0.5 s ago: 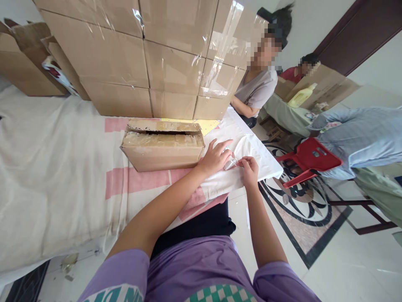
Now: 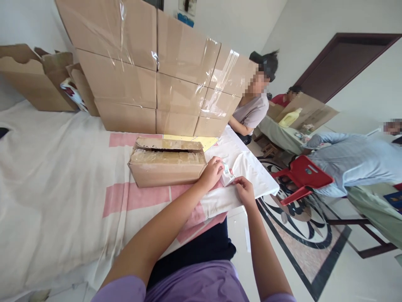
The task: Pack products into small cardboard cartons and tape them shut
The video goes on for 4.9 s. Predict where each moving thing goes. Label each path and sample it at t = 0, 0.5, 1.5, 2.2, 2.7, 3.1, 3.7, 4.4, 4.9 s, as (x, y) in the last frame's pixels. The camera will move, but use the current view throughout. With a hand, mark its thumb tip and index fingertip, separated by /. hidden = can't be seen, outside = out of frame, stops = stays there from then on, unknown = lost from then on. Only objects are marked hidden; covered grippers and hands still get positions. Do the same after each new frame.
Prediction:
small clear tape roll in white dispenser: (227, 174) (227, 174) (228, 175) (230, 178) (229, 177) (228, 177) (228, 177) (228, 177) (237, 179)
left hand: (222, 167)/(223, 169) (225, 167)/(222, 171) (225, 169)/(223, 171) (230, 185)/(236, 172) (229, 185)/(235, 171) (226, 183)/(236, 173) (226, 182)/(236, 173) (226, 182)/(235, 173) (236, 183)/(237, 179)
right hand: (236, 184)/(234, 182) (238, 177)/(233, 184) (243, 181)/(240, 185) (237, 177)/(231, 183) (234, 177)/(230, 183) (232, 178)/(232, 185) (232, 175)/(231, 185) (231, 178)/(229, 184) (252, 188)/(237, 188)

